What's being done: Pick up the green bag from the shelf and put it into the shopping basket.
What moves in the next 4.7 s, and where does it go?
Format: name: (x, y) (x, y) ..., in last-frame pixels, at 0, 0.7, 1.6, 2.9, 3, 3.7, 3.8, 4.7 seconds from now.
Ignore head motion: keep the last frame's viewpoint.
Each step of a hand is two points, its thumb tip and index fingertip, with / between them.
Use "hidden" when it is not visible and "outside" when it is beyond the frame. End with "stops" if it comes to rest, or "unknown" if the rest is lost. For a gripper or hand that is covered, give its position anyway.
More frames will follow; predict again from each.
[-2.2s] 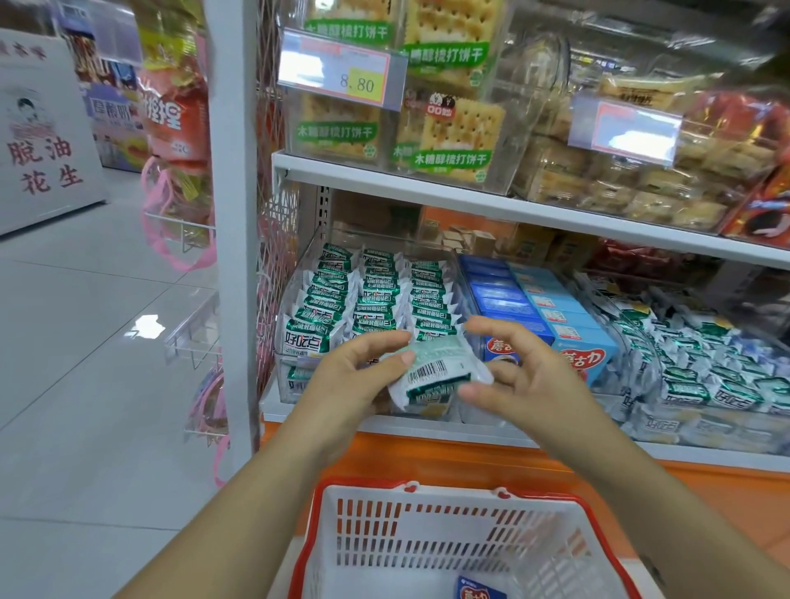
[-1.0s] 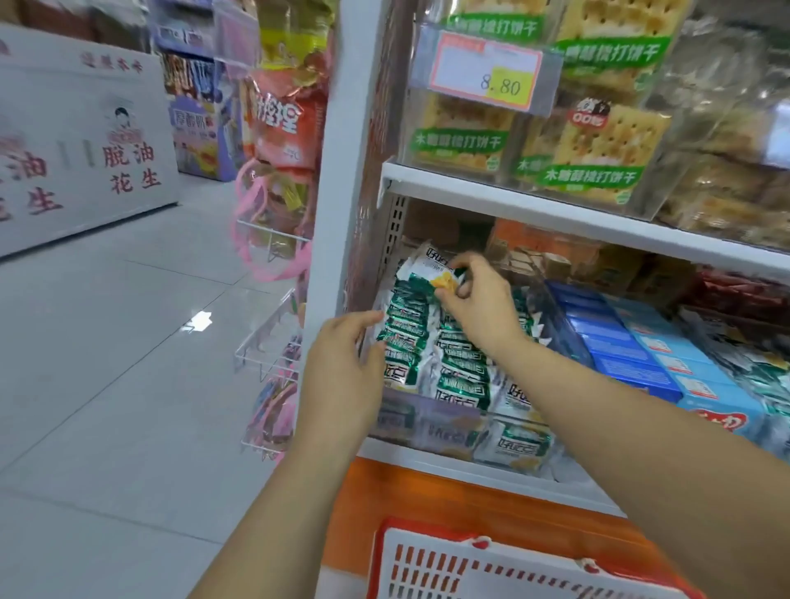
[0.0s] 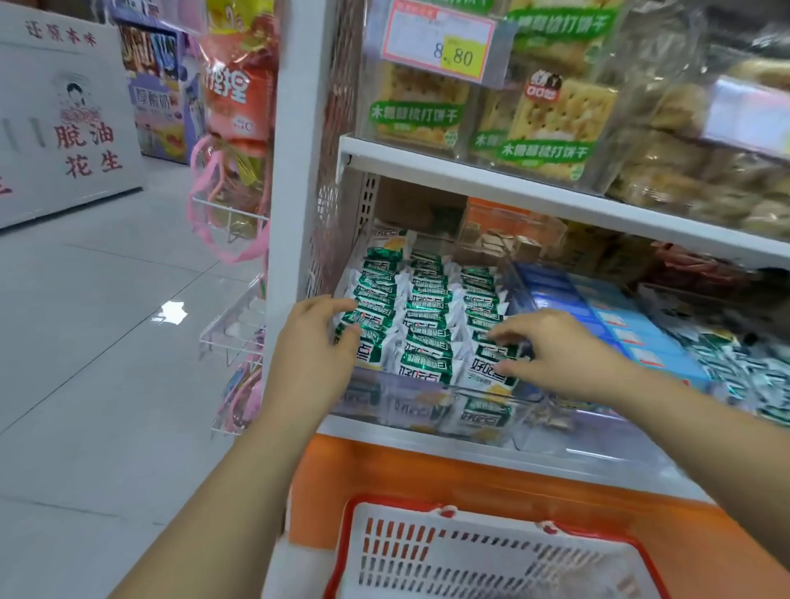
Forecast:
green and white biscuit packet: (492, 368) (500, 352) (487, 360) (463, 352) (460, 346) (375, 245) (375, 246) (386, 251)
left hand: (353, 318)/(356, 293) (490, 366)/(496, 327) (452, 353)/(455, 362) (433, 340)/(424, 338) (433, 331)/(420, 332) (337, 310)/(340, 297) (337, 309)/(343, 298) (362, 329)/(369, 311)
right hand: (488, 364)/(481, 333) (484, 365)/(478, 318) (515, 343)/(517, 359) (475, 408)/(483, 371) (477, 377)/(473, 352) (387, 252)/(393, 228) (387, 257)/(389, 229) (487, 344)/(498, 317)

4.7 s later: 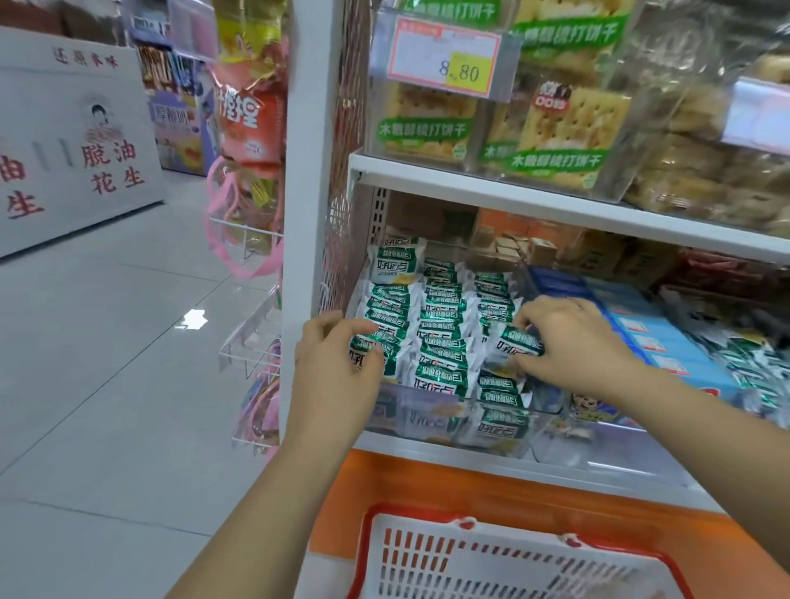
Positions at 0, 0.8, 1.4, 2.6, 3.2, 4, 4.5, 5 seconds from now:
green and white biscuit packet: (513, 346) (503, 358) (503, 371) (497, 375) (487, 374) (447, 349) (395, 268) (398, 264)
left hand: (376, 342)/(383, 324) (489, 379)/(475, 367) (464, 374)/(459, 357) (465, 389)/(468, 356) (456, 362)/(448, 347) (452, 338)/(443, 343) (362, 325)/(355, 301) (363, 331)/(359, 304)
right hand: (502, 354)/(513, 326) (556, 357)/(554, 361) (522, 348)/(529, 360) (529, 372)/(520, 370) (505, 406)/(507, 354) (444, 387)/(448, 327) (396, 286)/(395, 258) (451, 298)/(443, 273)

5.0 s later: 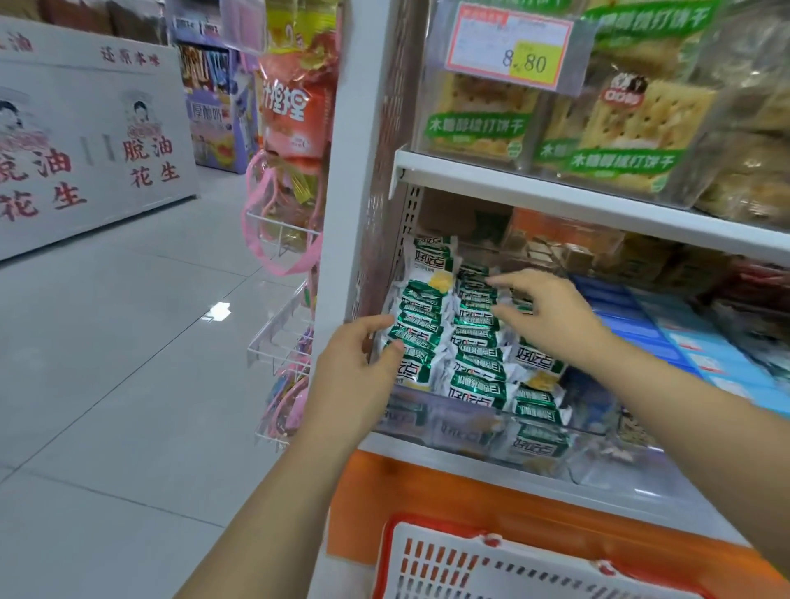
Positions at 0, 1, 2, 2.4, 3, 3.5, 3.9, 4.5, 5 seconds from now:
green and white biscuit packet: (536, 361) (564, 366) (530, 369) (527, 366) (530, 366) (530, 377) (543, 388) (523, 355) (441, 315)
left hand: (399, 336)/(395, 307) (529, 381)/(536, 325) (485, 357)/(504, 355) (472, 364)/(478, 335) (462, 341)/(490, 353) (491, 381)/(491, 332) (501, 373)/(499, 333) (482, 338)/(484, 335) (419, 327)/(421, 304)
right hand: (489, 304)/(481, 278) (556, 390)/(566, 337) (563, 349)/(557, 330) (556, 355)/(545, 348) (587, 326)/(543, 360) (570, 350)/(568, 361) (578, 354)/(578, 366) (517, 357)/(525, 320) (435, 338)/(443, 284)

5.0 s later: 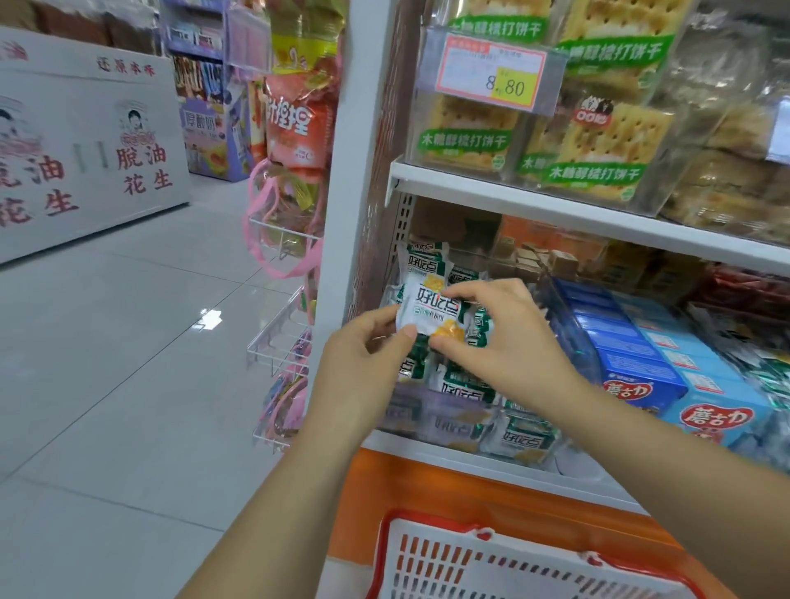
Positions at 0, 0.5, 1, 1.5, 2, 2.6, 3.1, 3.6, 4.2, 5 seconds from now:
green and white biscuit packet: (434, 310) (410, 280) (420, 285) stops
green and white biscuit packet: hidden hidden (521, 342) (540, 323) (508, 347) (511, 351) (510, 355) (493, 338) (490, 355) (493, 371)
left hand: (414, 325)/(416, 304) (392, 332)/(390, 303) (394, 335)/(393, 309) (407, 334)/(413, 304) (486, 349)/(501, 318) (456, 333)/(462, 327) (475, 365)/(466, 346) (437, 340)/(443, 326) (465, 359)/(455, 323) (465, 348)/(461, 344)
right hand: (429, 335)/(436, 285) (405, 297)/(406, 266) (509, 343)/(507, 312) (539, 328)/(551, 302) (515, 369)/(529, 317) (537, 309)/(538, 325) (524, 336)/(518, 344) (536, 309)/(535, 331) (518, 361)/(531, 356) (495, 391)/(485, 353)

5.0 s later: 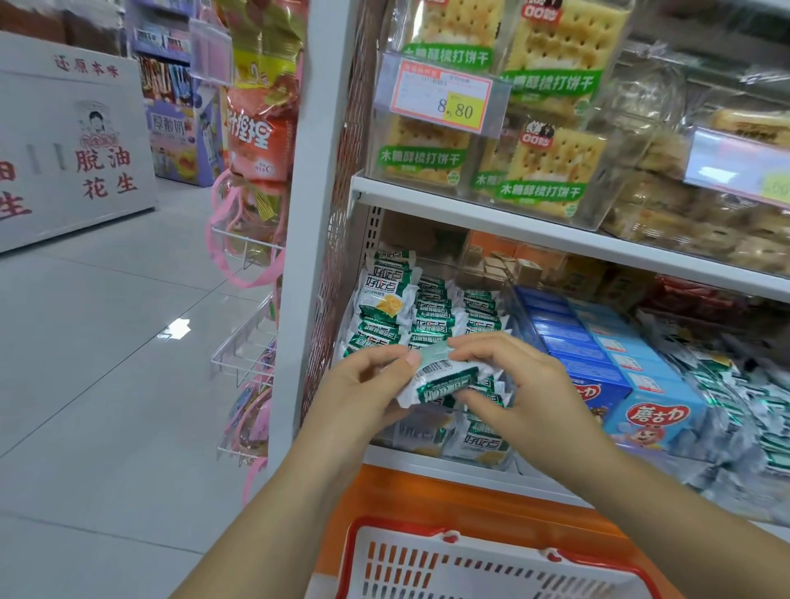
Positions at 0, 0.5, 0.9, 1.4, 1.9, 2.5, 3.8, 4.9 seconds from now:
green and white biscuit packet: (444, 377) (417, 355) (392, 305) (378, 299) (384, 304) stops
green and white biscuit packet: hidden hidden hidden hidden (478, 340) (490, 325) (456, 377) (441, 353)
left hand: (421, 355)/(420, 351) (411, 349)/(413, 347) (350, 328)/(352, 312) (352, 342)/(349, 317) (358, 344)/(356, 318) (358, 346)/(359, 320) (413, 339)/(424, 363) (418, 348)/(420, 348)
right hand: (452, 396)/(441, 360) (420, 385)/(421, 328) (391, 322)/(399, 280) (383, 315)/(383, 272) (480, 354)/(477, 311) (493, 327)/(502, 304) (488, 337)/(482, 373) (473, 356)/(462, 352)

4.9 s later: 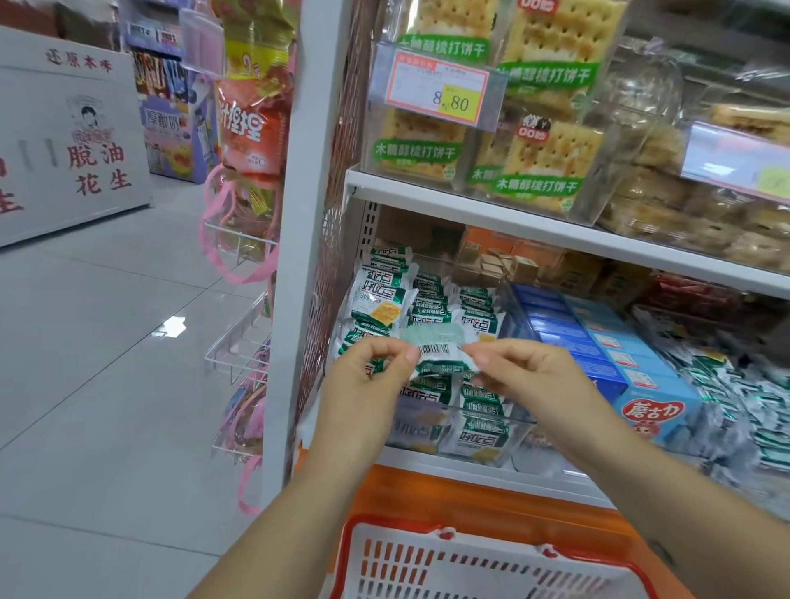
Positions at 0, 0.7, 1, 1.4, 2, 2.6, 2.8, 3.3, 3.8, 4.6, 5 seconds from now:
green and white biscuit packet: (436, 348) (452, 359) (455, 365) (459, 390) (423, 342) (440, 263) (431, 270) stops
green and white biscuit packet: (479, 325) (479, 325) (479, 325) (479, 325) (479, 325) (479, 325) (477, 325) (473, 326) (486, 303) (613, 441) (763, 515)
left hand: (413, 344)/(415, 344) (441, 366)/(446, 337) (439, 355)/(442, 337) (434, 364)/(435, 353) (412, 346)/(405, 332) (354, 328)/(358, 302) (355, 331)/(362, 306) (356, 334)/(364, 311) (372, 341)/(383, 316) (553, 426)/(541, 409) (637, 456)/(646, 472)
right hand: (468, 352)/(458, 348) (495, 344)/(489, 341) (495, 343)/(490, 326) (470, 398)/(452, 367) (420, 374)/(425, 312) (437, 268)/(455, 269) (426, 270)/(437, 284) (470, 324)/(470, 299) (493, 310)/(503, 288) (603, 448)/(612, 436) (732, 503)/(740, 500)

